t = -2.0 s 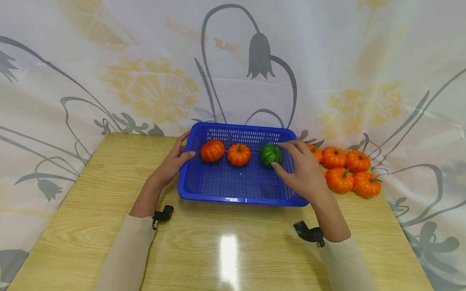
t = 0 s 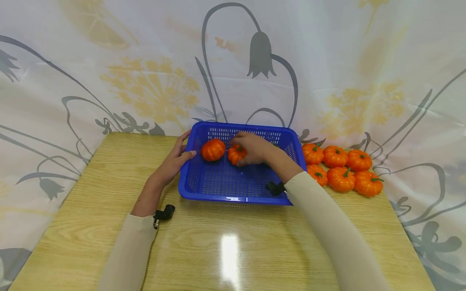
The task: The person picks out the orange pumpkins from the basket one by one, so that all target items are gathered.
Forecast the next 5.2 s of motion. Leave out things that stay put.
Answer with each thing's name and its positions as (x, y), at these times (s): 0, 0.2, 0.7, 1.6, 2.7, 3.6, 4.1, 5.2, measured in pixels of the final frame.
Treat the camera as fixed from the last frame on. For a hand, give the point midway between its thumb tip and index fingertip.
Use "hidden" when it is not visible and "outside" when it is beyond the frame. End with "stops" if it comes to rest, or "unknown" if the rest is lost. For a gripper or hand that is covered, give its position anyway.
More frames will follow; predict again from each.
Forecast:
small orange pumpkin: (238, 154) (238, 155) (239, 154) (247, 150) (265, 160) (287, 170) (298, 176) (320, 184)
right hand: (237, 155) (237, 158) (238, 156) (245, 151) (262, 161) (283, 170) (295, 176) (318, 184)

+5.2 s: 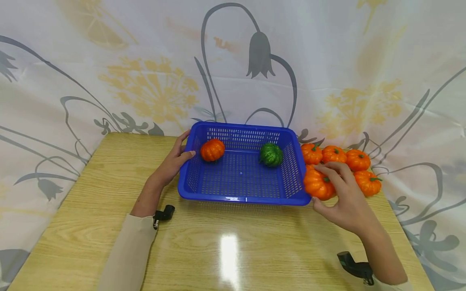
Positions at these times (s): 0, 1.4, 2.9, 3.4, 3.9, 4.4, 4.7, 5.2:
small orange pumpkin: (319, 184) (321, 203) (315, 203) stops
right hand: (317, 184) (316, 203) (318, 191) (300, 175) (277, 159) (255, 155) (247, 151) (233, 146)

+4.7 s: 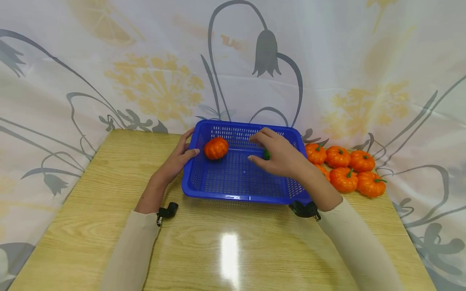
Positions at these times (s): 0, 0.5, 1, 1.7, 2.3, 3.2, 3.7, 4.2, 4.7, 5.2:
small orange pumpkin: (216, 149) (216, 149) (216, 149) (216, 151) (219, 148) (234, 141) (247, 153) (262, 163) (277, 174) (300, 181)
right hand: (252, 150) (237, 145) (227, 143) (220, 150) (222, 146) (237, 137) (247, 148) (269, 159) (281, 172) (301, 180)

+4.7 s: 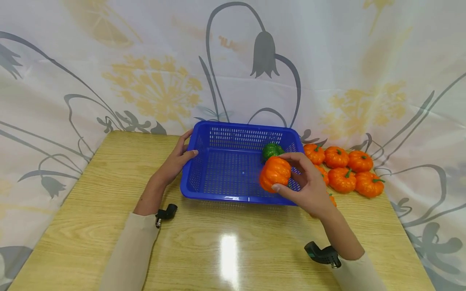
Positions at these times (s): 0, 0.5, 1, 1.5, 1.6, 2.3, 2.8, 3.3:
small orange pumpkin: (275, 175) (298, 182) (320, 188) (339, 189) (343, 190) (350, 197) (348, 201) (346, 201)
right hand: (280, 173) (300, 181) (320, 186) (338, 187) (341, 188) (344, 195) (346, 199) (345, 201)

